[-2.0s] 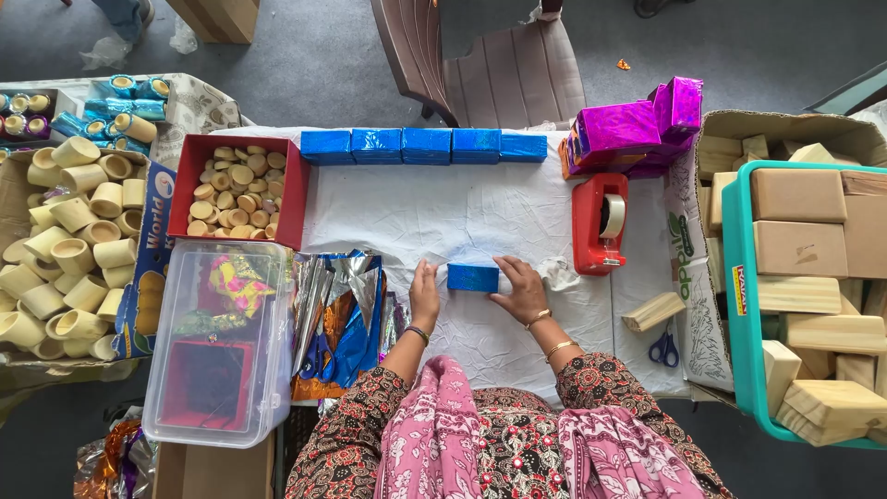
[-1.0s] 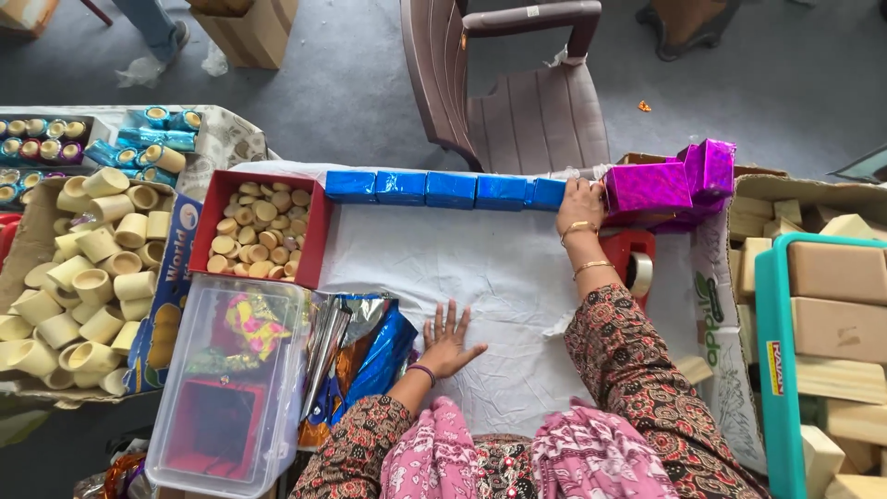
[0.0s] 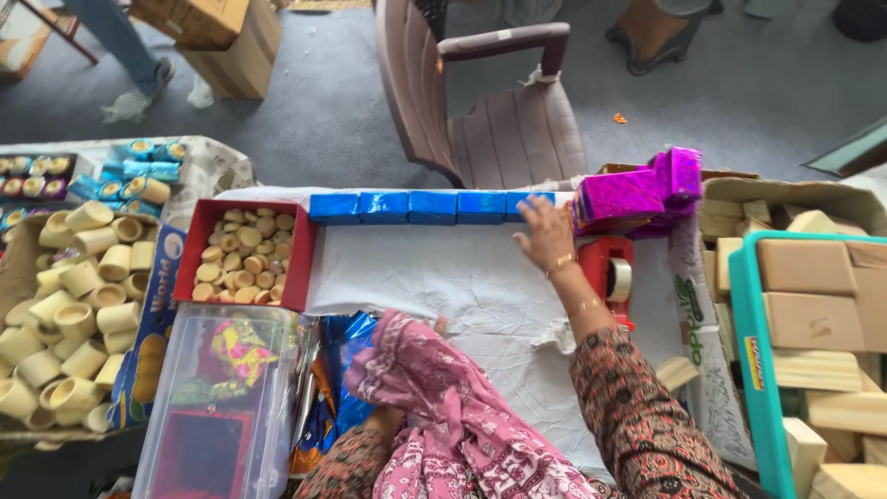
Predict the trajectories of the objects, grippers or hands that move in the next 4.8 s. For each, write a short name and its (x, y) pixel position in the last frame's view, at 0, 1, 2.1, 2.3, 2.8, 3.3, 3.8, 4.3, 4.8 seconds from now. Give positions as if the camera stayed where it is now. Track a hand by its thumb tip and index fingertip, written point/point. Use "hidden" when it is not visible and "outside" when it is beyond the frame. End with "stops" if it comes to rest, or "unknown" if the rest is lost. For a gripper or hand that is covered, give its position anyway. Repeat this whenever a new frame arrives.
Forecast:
plain wooden block: (818, 370) (799, 357) (868, 368) outside (495, 341) (488, 345) (474, 333) (487, 343) (472, 333)
small white cloth: (554, 335) (554, 335) (554, 335) (554, 335) (554, 335) (535, 359) (476, 341) (486, 305) (480, 334)
left hand: (481, 387)/(478, 326) outside outside outside (516, 386)/(515, 376) (476, 363)/(482, 324) (467, 312)/(495, 312) (477, 324)/(494, 317) (465, 320)/(491, 323)
right hand: (515, 237)/(520, 204) (776, 365)/(849, 350) (878, 402)/outside (874, 389)/outside (500, 363)/(502, 330) (545, 360)/(536, 344) (485, 342)/(477, 316) (490, 304)/(488, 279) (489, 327)/(492, 293)

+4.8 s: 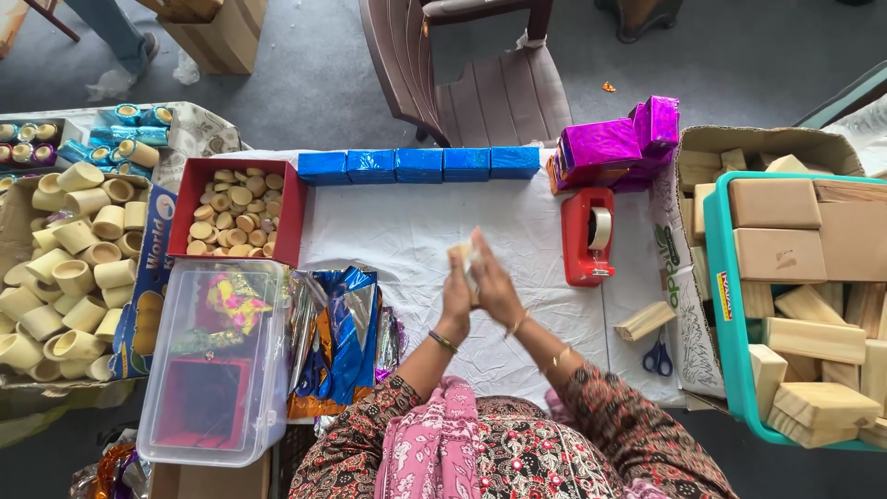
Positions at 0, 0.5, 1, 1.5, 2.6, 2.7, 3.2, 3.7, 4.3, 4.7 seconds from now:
plain wooden block: (463, 269) (452, 258) (454, 284) (456, 288) (452, 283) (449, 279) (448, 293) (459, 284) (461, 287) (466, 288)
small white cloth: (470, 263) (452, 292) (449, 301) (457, 296) (446, 298) (440, 311) (443, 305) (468, 282) (473, 281) (476, 275)
left hand: (456, 254)/(481, 262) (435, 248)/(461, 251) (435, 265)/(460, 257) (437, 272)/(461, 263) (437, 269)/(465, 266) (432, 268)/(459, 260) (423, 270)/(458, 263) (458, 278)/(465, 272) (454, 271)/(453, 252) (463, 275)/(448, 248)
right hand: (479, 256)/(481, 227) (461, 284)/(462, 249) (453, 295)/(449, 262) (458, 294)/(451, 262) (461, 288)/(461, 253) (446, 309)/(444, 272) (446, 299)/(440, 266) (473, 283)/(483, 252) (481, 274)/(483, 247) (485, 262)/(483, 240)

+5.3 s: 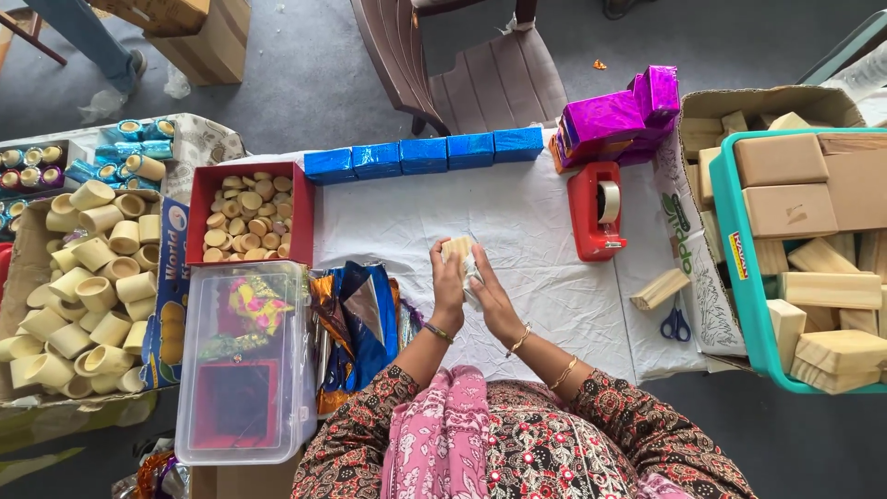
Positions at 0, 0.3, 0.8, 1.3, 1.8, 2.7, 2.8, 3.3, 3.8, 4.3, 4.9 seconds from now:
plain wooden block: (460, 262) (477, 284) (471, 281) (466, 281) (460, 273) (450, 269) (450, 267) (458, 258) (460, 267) (451, 264) (460, 276)
small white cloth: (471, 273) (479, 257) (476, 263) (474, 269) (469, 268) (466, 275) (467, 275) (485, 270) (472, 256) (464, 284) (469, 275)
left hand: (454, 254)/(450, 238) (470, 260)/(468, 253) (462, 253)/(465, 249) (463, 258)/(467, 256) (454, 251)/(458, 249) (442, 251)/(444, 248) (439, 250)/(440, 246) (434, 249)/(429, 247) (463, 260)/(463, 249) (438, 252)/(437, 240) (444, 251)/(446, 247)
right hand: (472, 275)/(476, 242) (487, 246)/(485, 229) (482, 254)/(477, 236) (480, 264)/(482, 245) (474, 268)/(476, 245) (469, 274)/(468, 255) (468, 275)/(465, 254) (484, 268)/(478, 252) (487, 260)/(473, 242) (462, 279)/(470, 249) (462, 275)/(464, 242)

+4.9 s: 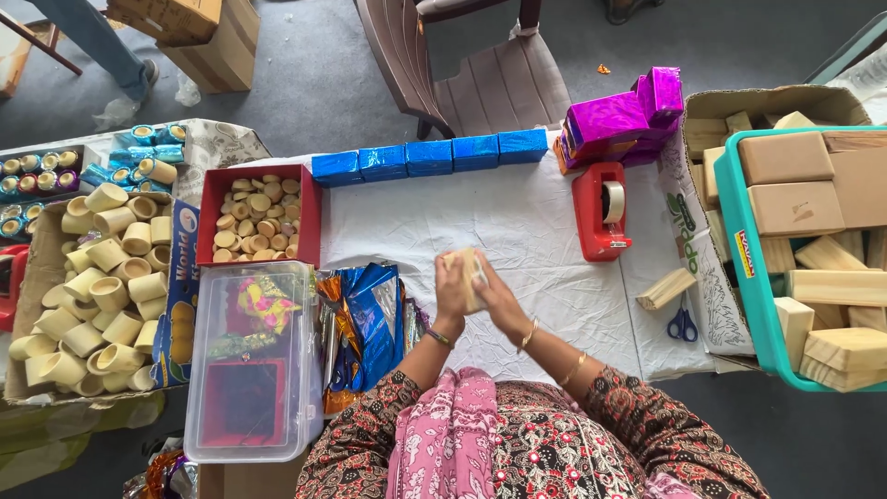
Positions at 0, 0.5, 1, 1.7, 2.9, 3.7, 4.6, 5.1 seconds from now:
plain wooden block: (470, 279) (487, 292) (488, 287) (487, 282) (455, 270) (501, 279) (477, 288) (485, 280)
small white cloth: (480, 277) (492, 249) (493, 246) (498, 258) (479, 289) (516, 234) (473, 255) (485, 235)
left hand: (454, 255)/(455, 251) (479, 265)/(477, 260) (486, 261)/(484, 258) (475, 257)/(479, 255) (434, 250)/(436, 247) (488, 281)/(476, 261) (463, 256)/(485, 264) (469, 261)/(486, 256)
right hand: (472, 278)/(474, 245) (493, 261)/(492, 239) (500, 252)/(494, 232) (495, 263)/(494, 244) (478, 285)/(473, 264) (515, 231)/(506, 226) (470, 266)/(464, 235) (490, 250)/(492, 219)

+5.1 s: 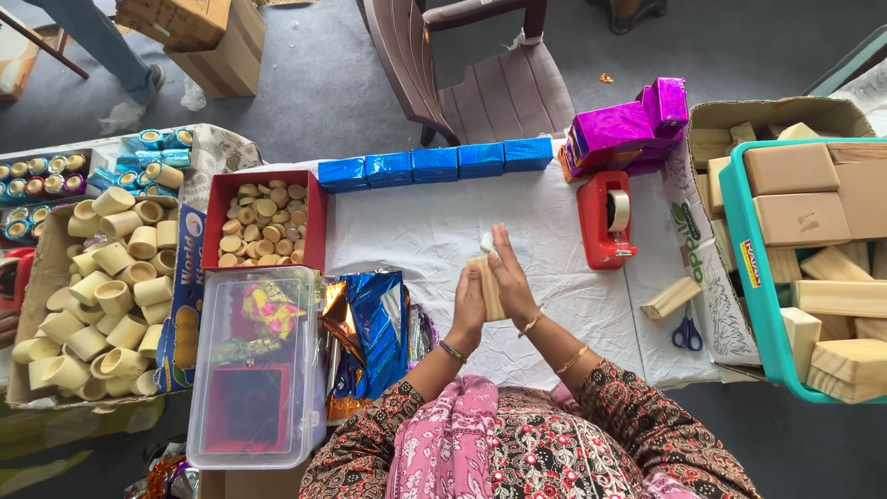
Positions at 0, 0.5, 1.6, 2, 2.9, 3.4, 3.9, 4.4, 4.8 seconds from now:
plain wooden block: (486, 287) (477, 279) (481, 298) (473, 292) (468, 271) (455, 263) (470, 268) stops
small white cloth: (486, 243) (487, 256) (470, 273) (466, 275) (474, 257) (458, 281) (487, 280) (485, 261) (474, 274)
left hand: (471, 268)/(487, 263) (464, 258)/(480, 254) (462, 274)/(482, 266) (457, 266)/(481, 264) (464, 254)/(471, 243) (434, 257)/(461, 246) (441, 253)/(468, 246) (453, 253)/(461, 242) (445, 255)/(466, 248)
right hand: (491, 257)/(493, 226) (488, 263)/(499, 233) (478, 285)/(460, 265) (474, 293)/(453, 273) (481, 267)/(486, 232) (470, 286)/(467, 253) (487, 276)/(484, 258) (493, 269)/(485, 248) (481, 282)/(474, 251)

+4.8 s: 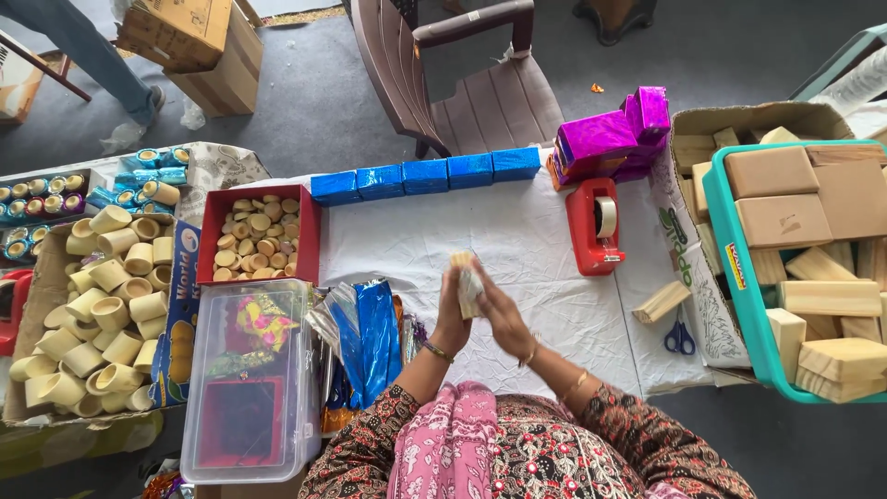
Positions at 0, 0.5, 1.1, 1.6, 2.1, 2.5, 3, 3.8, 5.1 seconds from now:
small white cloth: (471, 287) (467, 288) (453, 294) (443, 321) (452, 306) (449, 317) (448, 302) (451, 334) (455, 316)
left hand: (443, 268)/(464, 260) (458, 280)/(472, 266) (448, 270)/(471, 254) (435, 265)/(463, 250) (435, 264)/(465, 250) (443, 269)/(473, 255) (446, 268)/(474, 255) (448, 267)/(479, 256) (442, 271)/(472, 262)
right hand: (478, 295)/(471, 264) (468, 285)/(460, 255) (463, 300)/(454, 270) (455, 320)/(453, 283) (459, 311)/(459, 271) (462, 315)/(460, 275) (457, 312)/(451, 273) (458, 337)/(450, 299) (459, 320)/(450, 285)

